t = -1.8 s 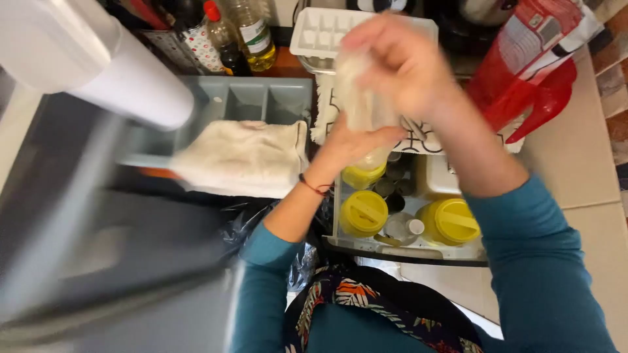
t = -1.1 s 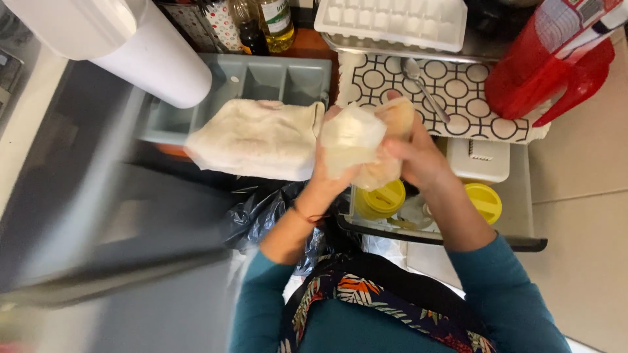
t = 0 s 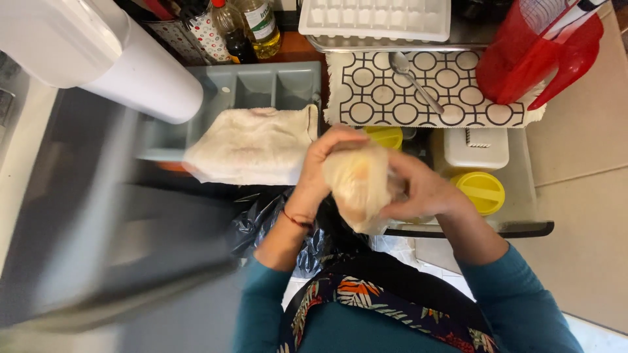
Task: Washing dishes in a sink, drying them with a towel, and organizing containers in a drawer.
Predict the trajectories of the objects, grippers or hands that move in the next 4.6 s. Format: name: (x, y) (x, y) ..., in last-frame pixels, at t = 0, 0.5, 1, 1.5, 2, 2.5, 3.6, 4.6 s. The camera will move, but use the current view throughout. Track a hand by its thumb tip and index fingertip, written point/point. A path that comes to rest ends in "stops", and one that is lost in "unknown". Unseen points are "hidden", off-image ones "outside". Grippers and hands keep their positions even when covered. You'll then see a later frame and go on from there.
plastic bag of bread: (358, 184) (359, 137) (348, 71) outside outside outside outside outside
stacked white ice cube trays: (375, 15) (375, 15) (375, 15) (375, 15) (375, 15) (375, 15) (373, 8) (263, 133)
left hand: (361, 153)/(366, 139) (339, 152)/(336, 129) (340, 113)/(313, 86) (329, 53)/(308, 31) (300, 128)/(297, 119) (310, 136)/(310, 125) (304, 160)/(312, 167) (257, 171)/(243, 154)
right hand: (376, 223)/(362, 166) (363, 166)/(385, 102) (350, 96)/(371, 52) outside outside outside outside (339, 145)/(325, 130)

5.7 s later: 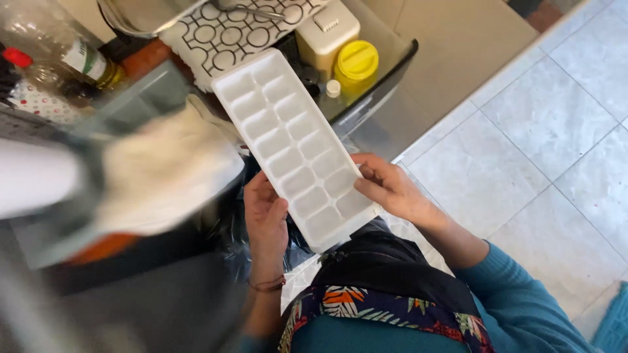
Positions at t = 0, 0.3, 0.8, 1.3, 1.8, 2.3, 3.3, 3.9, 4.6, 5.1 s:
stacked white ice cube trays: (294, 149) (280, 160) (208, 192) (219, 310) outside outside outside outside outside outside
left hand: (287, 198)/(266, 169) (273, 207)/(252, 183) (238, 241)/(216, 234) (285, 328)/(269, 335) outside outside outside outside outside outside
right hand: (357, 184)/(344, 162) (346, 182)/(332, 160) (276, 175)/(254, 167) (295, 235)/(252, 247) (375, 339)/outside outside outside outside unknown

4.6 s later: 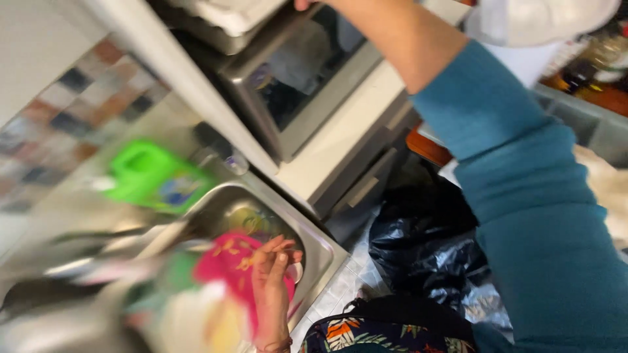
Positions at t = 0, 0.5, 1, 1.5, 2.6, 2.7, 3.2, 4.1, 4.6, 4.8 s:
metal spoon: outside outside outside outside outside outside outside (236, 318) (161, 346) outside
left hand: (284, 253)/(281, 239) (369, 229)/(369, 226) outside outside outside outside outside outside outside outside

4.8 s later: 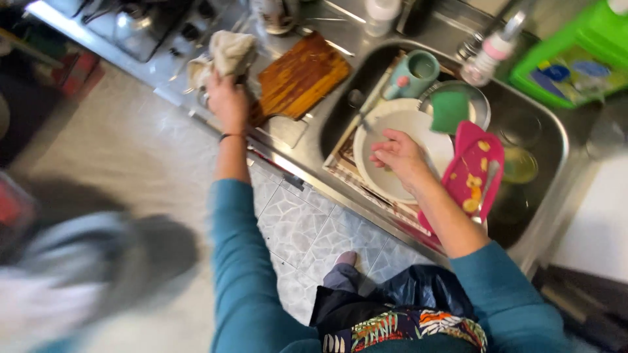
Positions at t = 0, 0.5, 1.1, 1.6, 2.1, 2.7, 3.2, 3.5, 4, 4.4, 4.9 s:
gray dish cloth: (224, 57) (433, 185) hidden outside outside outside outside outside outside outside outside
left hand: (237, 86)/(233, 76) (313, 187)/(275, 150) outside outside outside outside outside outside outside outside outside
right hand: (377, 154)/(384, 135) (447, 223)/(446, 202) outside outside outside outside outside outside outside outside outside

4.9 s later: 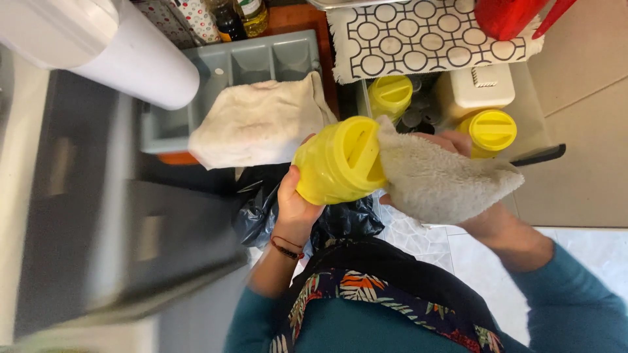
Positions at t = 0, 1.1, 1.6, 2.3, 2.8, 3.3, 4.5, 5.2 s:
gray dish cloth: (442, 178) (418, 145) (433, 127) (417, 168) (398, 167) (386, 162) (389, 176) (373, 158)
yellow lidded jar: (341, 162) (323, 153) (323, 166) (325, 171) (322, 174) (319, 172) (300, 166) (309, 160)
left hand: (290, 158)/(312, 135) (277, 170)/(293, 129) (275, 174)/(289, 129) (289, 176)/(290, 136) (285, 173)/(293, 136) (282, 169)/(295, 134) (259, 171)/(266, 133) (270, 162)/(285, 128)
right hand: (450, 175)/(474, 129) (390, 164)/(412, 119) (390, 164)/(411, 118) (392, 142)/(396, 101) (393, 154)/(397, 117) (386, 174)/(391, 138) (358, 191)/(328, 173) (343, 158)/(361, 156)

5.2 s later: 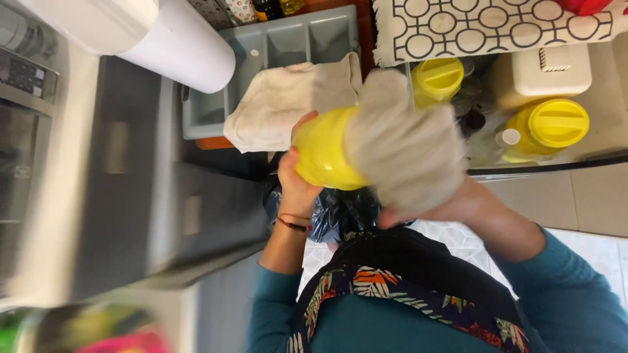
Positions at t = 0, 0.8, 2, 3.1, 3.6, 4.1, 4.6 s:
gray dish cloth: (404, 149) (366, 112) (437, 126) outside outside outside (523, 81)
yellow lidded jar: (336, 148) (296, 151) (380, 121) (454, 133) (463, 129) stops
yellow lidded jar: (437, 81) (437, 81) (437, 81) (437, 81) (441, 83) (455, 79) (447, 92)
left hand: (295, 150)/(312, 114) (295, 179)/(257, 133) (385, 181)/(334, 91) (446, 156)/(438, 134) (440, 103)/(435, 74) (457, 109)/(461, 47) (471, 140)/(422, 57)
right hand: (372, 147)/(392, 146) (337, 128)/(350, 98) (407, 123)/(402, 140) outside outside outside (476, 130)/(483, 84)

